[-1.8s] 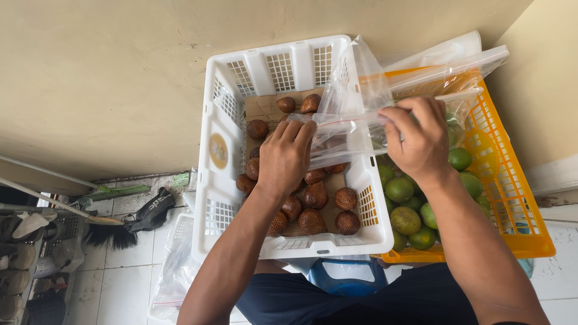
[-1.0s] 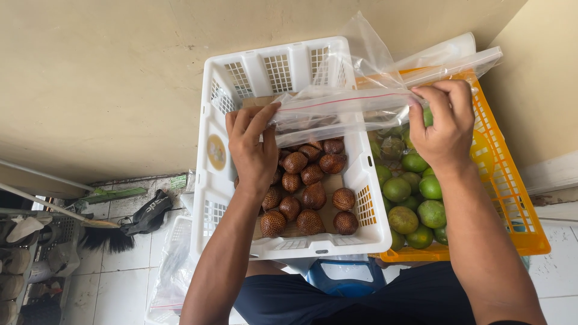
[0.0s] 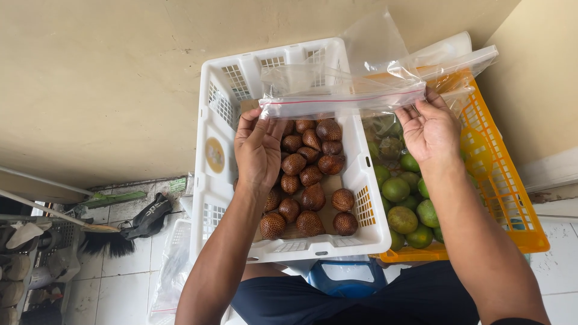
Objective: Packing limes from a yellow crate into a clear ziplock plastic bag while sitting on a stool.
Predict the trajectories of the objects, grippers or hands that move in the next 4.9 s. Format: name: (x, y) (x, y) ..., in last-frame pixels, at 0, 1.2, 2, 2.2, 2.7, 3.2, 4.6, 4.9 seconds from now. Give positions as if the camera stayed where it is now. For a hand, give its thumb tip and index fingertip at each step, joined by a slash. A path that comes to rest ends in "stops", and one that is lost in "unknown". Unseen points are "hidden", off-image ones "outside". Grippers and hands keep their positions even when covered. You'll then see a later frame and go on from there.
clear ziplock bag: (343, 90) (350, 117) (351, 106) (321, 109) (326, 107) (342, 97) (352, 116) (364, 115)
left hand: (265, 115)/(260, 112) (263, 114)/(263, 119) (266, 126)/(260, 116) (245, 123)/(231, 116) (248, 119)/(231, 120) (262, 118)/(258, 113) (271, 134)/(268, 124) (279, 137)/(287, 119)
right hand: (419, 96)/(422, 86) (432, 102)/(445, 113) (434, 91)/(436, 82) (388, 118)/(401, 104) (403, 108)/(409, 106) (421, 99)/(426, 81) (419, 97)/(424, 86) (440, 104)/(441, 81)

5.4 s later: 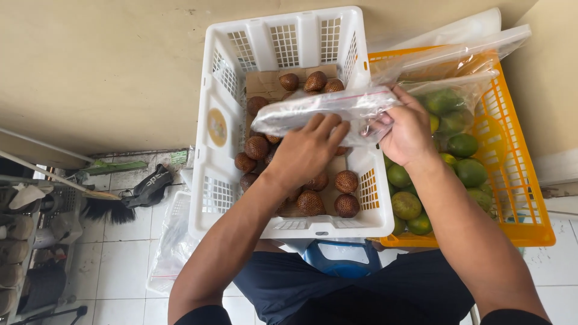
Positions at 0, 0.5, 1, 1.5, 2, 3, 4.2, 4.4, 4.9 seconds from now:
clear ziplock bag: (330, 113) (325, 150) (314, 190) (311, 184) (315, 180) stops
green lime: (401, 176) (401, 176) (401, 176) (401, 176) (401, 176) (345, 147) (296, 170) stops
left hand: (337, 134)/(346, 127) (321, 173)/(301, 142) (312, 202)/(307, 175) (323, 188)/(317, 181) (318, 151)/(310, 151) (296, 156)/(288, 140) (294, 155)/(284, 151) (294, 155)/(293, 148) (294, 153)/(294, 146)
right hand: (380, 101)/(375, 90) (364, 142)/(355, 105) (337, 194)/(314, 169) (323, 186)/(305, 164) (433, 155)/(426, 134) (335, 167)/(330, 139) (404, 119)/(400, 115) (394, 150)/(392, 140) (372, 171)/(374, 148)

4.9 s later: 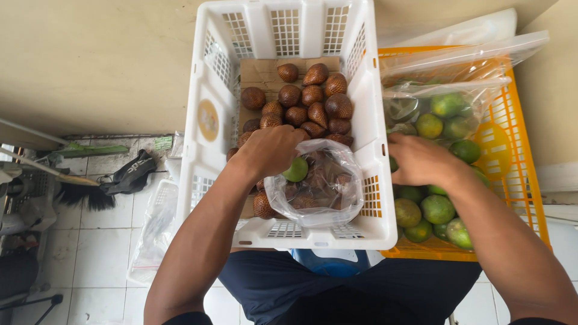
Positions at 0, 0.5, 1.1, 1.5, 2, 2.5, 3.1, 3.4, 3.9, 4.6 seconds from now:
green lime: (392, 164) (360, 168) (295, 196) (286, 193) stops
green lime: (439, 188) (439, 188) (439, 188) (439, 188) (439, 188) (442, 184) (463, 140) (403, 151) (337, 182) (326, 198)
right hand: (379, 178)/(380, 152) (350, 190)/(346, 150) (314, 207)/(304, 205) (341, 174)/(326, 173) (424, 157)/(421, 147) (419, 193)/(436, 166) (457, 124)/(425, 132) (387, 150)/(384, 140) (333, 203)/(322, 177) (365, 159)/(358, 159)

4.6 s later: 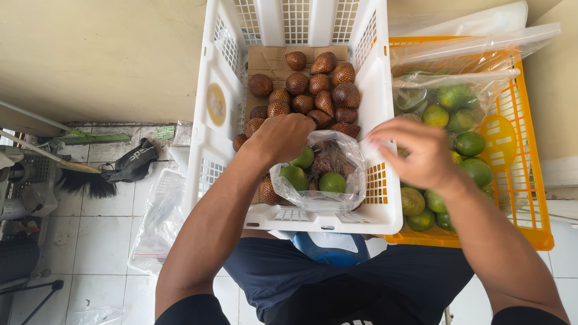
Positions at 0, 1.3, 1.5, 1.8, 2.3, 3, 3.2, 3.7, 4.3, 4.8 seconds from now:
green lime: (476, 172) (477, 173) (477, 174) (474, 176) (449, 123) (327, 167) (316, 170) (315, 175) stops
left hand: (306, 142)/(305, 135) (304, 138)/(301, 138) (305, 138)/(300, 138) (300, 135)/(300, 136) (295, 132)/(298, 138) (305, 142)/(303, 135) (304, 142)/(303, 135) (305, 143)/(304, 136) (306, 143)/(305, 137) (309, 146)/(307, 136)
right hand: (375, 143)/(368, 143) (455, 171)/(460, 149) (455, 180)/(450, 158) (459, 177)/(448, 159) (443, 115)/(428, 114) (330, 184)/(320, 159) (330, 179)/(318, 161) (328, 177)/(325, 169) (344, 157)/(336, 160) (418, 108)/(411, 103)

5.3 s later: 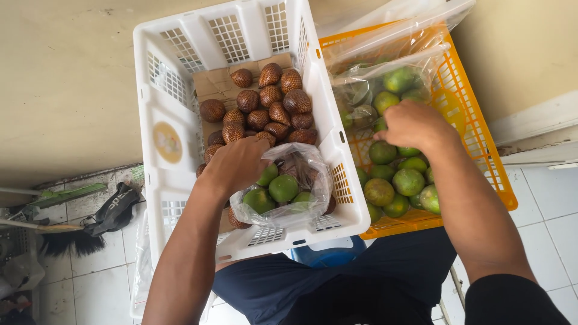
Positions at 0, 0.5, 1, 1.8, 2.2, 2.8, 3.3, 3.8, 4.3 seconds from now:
clear ziplock bag: (284, 185) (282, 186) (283, 187) (280, 190) (280, 187) (279, 185) (276, 181) (269, 163) (268, 161)
green lime: (266, 173) (266, 173) (266, 173) (266, 173) (266, 173) (266, 173) (260, 172) (258, 157) (261, 148)
green lime: (258, 200) (258, 200) (258, 200) (258, 200) (258, 200) (258, 200) (254, 198) (247, 186) (247, 176)
green lime: (303, 200) (303, 200) (303, 200) (303, 200) (303, 200) (303, 200) (299, 202) (305, 179) (301, 170)
green lime: (284, 188) (284, 188) (284, 188) (284, 188) (284, 188) (284, 188) (282, 186) (279, 173) (278, 165)
green lime: (387, 129) (390, 128) (409, 116) (299, 177) (302, 173) (308, 177) (303, 168) (299, 149) (298, 143)
left hand: (267, 163)/(265, 153) (266, 162)/(265, 151) (266, 163)/(266, 152) (254, 154)/(260, 151) (243, 151)/(250, 147) (242, 147)/(247, 143) (233, 143)/(238, 136) (228, 129)/(236, 123) (244, 133)/(226, 129)
right hand: (380, 130)/(393, 131) (369, 130)/(396, 130) (365, 127)/(400, 123) (302, 197)/(286, 170) (305, 191)/(293, 169) (317, 193)/(319, 187) (322, 198)/(329, 197) (309, 178)/(315, 178) (307, 181)/(310, 177)

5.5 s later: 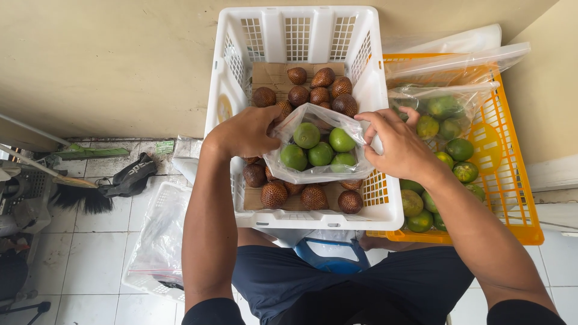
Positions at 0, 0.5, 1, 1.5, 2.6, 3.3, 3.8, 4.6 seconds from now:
clear ziplock bag: (319, 144) (312, 132) (316, 130) (326, 139) (332, 137) (343, 125) (333, 135) (345, 116)
green lime: (306, 135) (311, 131) (311, 132) (313, 132) (319, 131) (322, 130) stops
green lime: (293, 157) (289, 148) (288, 149) (294, 150) (298, 151) (304, 147) (302, 152) (307, 144)
green lime: (343, 163) (339, 167) (340, 168) (348, 165) (352, 161) (354, 161) stops
green lime: (320, 154) (314, 156) (314, 157) (323, 156) (326, 155) (328, 155) stops
left hand: (275, 139)/(277, 131) (249, 99)/(250, 94) (254, 96)/(252, 92) (260, 112)/(266, 109) (255, 114)/(253, 119) (291, 105)/(290, 106) (262, 111)/(264, 107) (275, 96)/(288, 82)
right hand: (367, 148)/(358, 120) (367, 140)/(358, 115) (367, 148)/(362, 119) (400, 116)/(396, 98) (405, 134)/(396, 111) (419, 120)/(404, 101) (411, 131)/(408, 103) (430, 119)/(422, 95)

